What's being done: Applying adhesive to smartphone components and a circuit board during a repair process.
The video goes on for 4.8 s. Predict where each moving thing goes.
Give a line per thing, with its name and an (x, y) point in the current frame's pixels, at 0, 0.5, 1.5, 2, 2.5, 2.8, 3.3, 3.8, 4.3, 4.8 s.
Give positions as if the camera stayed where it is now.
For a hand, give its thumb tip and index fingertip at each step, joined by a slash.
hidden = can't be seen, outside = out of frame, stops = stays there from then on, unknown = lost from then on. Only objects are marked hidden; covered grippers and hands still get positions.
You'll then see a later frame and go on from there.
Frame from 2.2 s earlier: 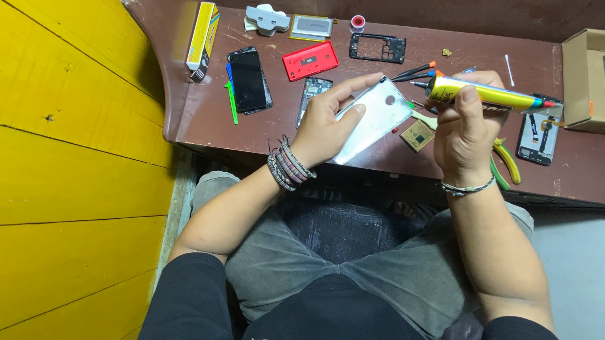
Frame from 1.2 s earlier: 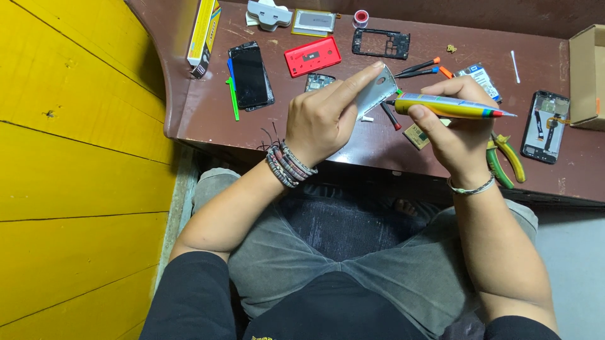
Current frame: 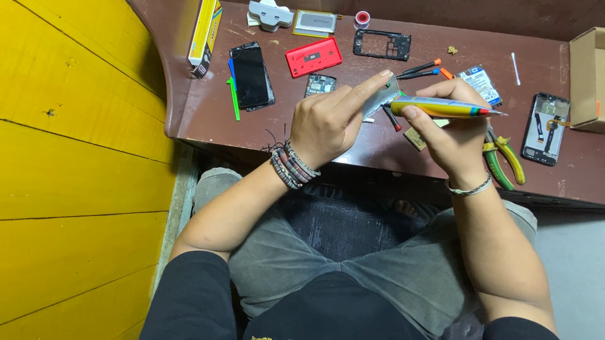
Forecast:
silver phone back cover: (376, 100) (376, 99) (369, 93) (368, 91) (362, 86) stops
yellow glue tube: (441, 108) (441, 107) (430, 122) (425, 128) (411, 136) (411, 135) (438, 109) (429, 110) (414, 130) (413, 132)
left hand: (358, 102)/(388, 71) (358, 101)/(388, 72) (345, 95)/(375, 66) (342, 94)/(371, 63) (338, 90)/(365, 57) (341, 91)/(371, 58) (340, 87)/(366, 57) (342, 92)/(373, 63) stops
right hand: (408, 104)/(425, 93) (408, 102)/(425, 91) (388, 123)/(408, 99) (383, 125)/(406, 102) (377, 128)/(390, 106) (382, 121)/(391, 103) (407, 107)/(421, 94) (402, 105)/(415, 92) (375, 123)/(396, 101) (375, 124)/(396, 104)

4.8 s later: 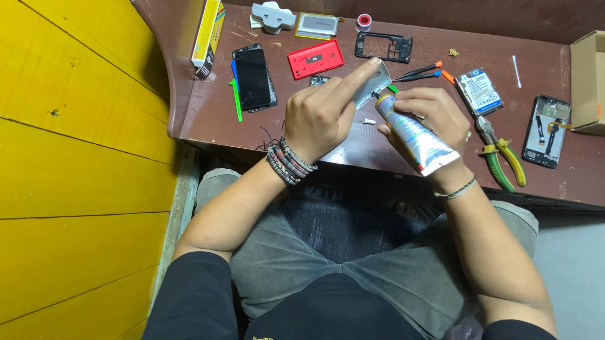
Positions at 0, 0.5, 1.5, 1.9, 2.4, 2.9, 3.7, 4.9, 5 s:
yellow glue tube: (414, 133) (414, 135) (408, 138) (423, 137) (417, 138) (415, 138) (415, 138) (407, 143) (416, 142)
left hand: (341, 93)/(371, 63) (340, 93)/(370, 61) (343, 94)/(376, 59) (332, 89)/(364, 55) (345, 93)/(376, 65) (344, 92)/(375, 65) (340, 91)/(371, 63) (337, 89)/(366, 57) (339, 83)/(359, 51)

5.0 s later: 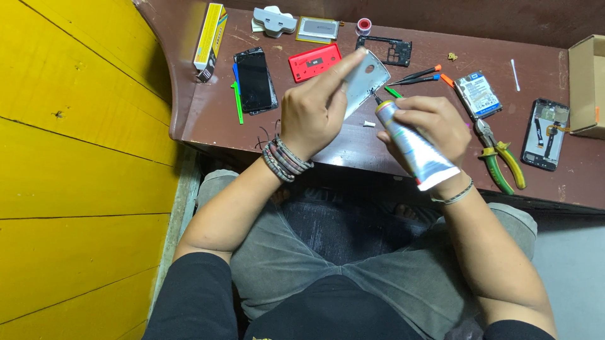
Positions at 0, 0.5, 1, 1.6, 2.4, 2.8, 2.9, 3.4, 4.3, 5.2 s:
silver phone back cover: (361, 86) (372, 115) (380, 134) (383, 137) (383, 145) (381, 143) (381, 143) (379, 142) (384, 145) (387, 153)
yellow glue tube: (415, 144) (481, 118) (496, 117) (504, 103) (485, 92) (499, 87) (497, 90) (482, 99) (489, 91) (479, 87)
left hand: (339, 86)/(358, 54) (367, 102)/(380, 71) (377, 119)/(397, 93) (378, 121)/(399, 99) (382, 130)/(407, 111) (381, 129)/(405, 106) (381, 128)/(403, 105) (380, 129)/(401, 104) (380, 129)/(405, 109) (381, 139)/(412, 123)
right hand: (378, 129)/(398, 115) (450, 116)/(467, 97) (465, 117)/(479, 97) (477, 98)/(482, 92) (478, 83)/(471, 92) (486, 81)/(478, 82) (482, 88)/(479, 79) (466, 106)/(470, 79) (479, 87)/(478, 82) (476, 72)/(468, 89)

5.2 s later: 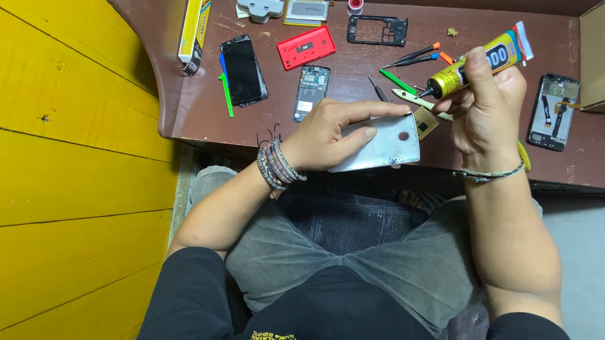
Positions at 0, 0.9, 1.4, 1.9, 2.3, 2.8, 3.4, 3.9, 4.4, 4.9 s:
silver phone back cover: (377, 144) (369, 131) (368, 135) (366, 143) (364, 137) (361, 133) (358, 126) (316, 73) (344, 85) (358, 84)
yellow glue tube: (477, 66) (481, 83) (485, 85) (495, 88) (506, 75) (529, 59) (530, 54) (536, 50) (525, 54) (518, 50)
left hand: (372, 128)/(402, 110) (369, 115)/(391, 89) (370, 121)/(393, 95) (369, 132)/(394, 103) (360, 121)/(387, 106) (359, 122)/(373, 107) (351, 112)/(366, 99) (300, 60)/(304, 42) (331, 72)/(336, 53) (358, 68)/(352, 46)
right hand: (473, 50)/(466, 68) (470, 83)/(466, 68) (465, 93)/(473, 68) (471, 102)/(481, 74) (498, 82)/(498, 58) (551, 54)/(523, 32) (553, 47)/(524, 38) (562, 42)/(529, 26) (547, 45)/(519, 36) (551, 36)/(510, 22)

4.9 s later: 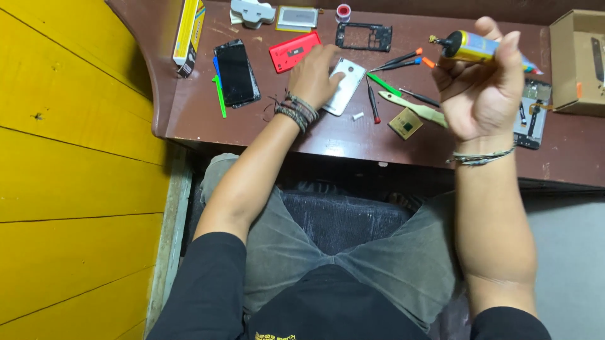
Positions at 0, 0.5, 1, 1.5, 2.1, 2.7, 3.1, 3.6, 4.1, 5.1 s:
yellow glue tube: (487, 51) (382, 62) (304, 54) (330, 77) (347, 95) (355, 99) (355, 101) (355, 101) (354, 96) (350, 94)
small white glue cap: (357, 116) hidden hidden hidden (402, 78) (409, 78) (404, 86) (402, 86) (396, 80) (392, 82)
left hand: (345, 72)/(339, 51) (376, 74)/(378, 28) (316, 58)/(322, 50) (347, 87)/(345, 77) (365, 106)/(366, 82) (374, 115)/(373, 87) (375, 115)/(373, 87) (374, 115)/(372, 87) (370, 112)/(366, 82) (357, 106)/(356, 76)
right hand: (513, 37)/(479, 26) (405, 45)/(369, 51) (365, 118)/(380, 118) (369, 126)/(375, 121) (413, 72)/(412, 63) (426, 77)/(428, 70) (418, 85)/(422, 82) (417, 84)/(418, 83) (408, 74)/(408, 75) (400, 73)/(407, 87)

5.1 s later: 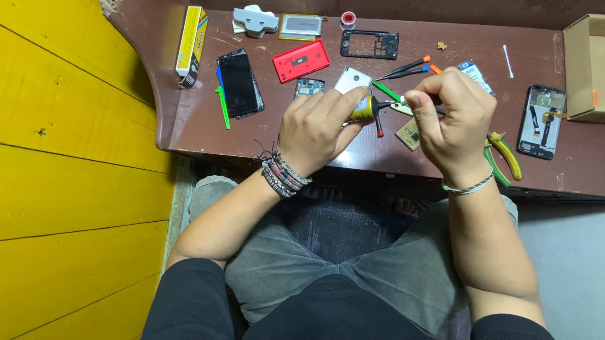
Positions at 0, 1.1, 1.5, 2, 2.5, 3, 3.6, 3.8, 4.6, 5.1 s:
yellow glue tube: (358, 109) (355, 111) (356, 116) (356, 114) (355, 114) (357, 115) (356, 113) (354, 114) (190, 97) (194, 96)
small white glue cap: (404, 99) (378, 105) (379, 107) (381, 109) (383, 111) hidden hidden hidden (196, 83) (196, 85)
left hand: (366, 121)/(365, 91) (360, 123)/(360, 96) (359, 129)/(359, 105) (359, 128)/(358, 105) (358, 128)/(358, 105) (361, 126)/(360, 102) (359, 126)/(359, 100) (357, 127)/(356, 101) (200, 99)/(189, 100) (204, 99)/(182, 92)
right hand: (411, 90)/(418, 102) (384, 98)/(389, 120) (378, 106)/(388, 122) (380, 101)/(386, 118) (375, 112)/(381, 111) (378, 104)/(384, 119) (376, 111)/(382, 111) (374, 107)/(381, 117) (370, 108)/(374, 104) (377, 103)/(378, 100)

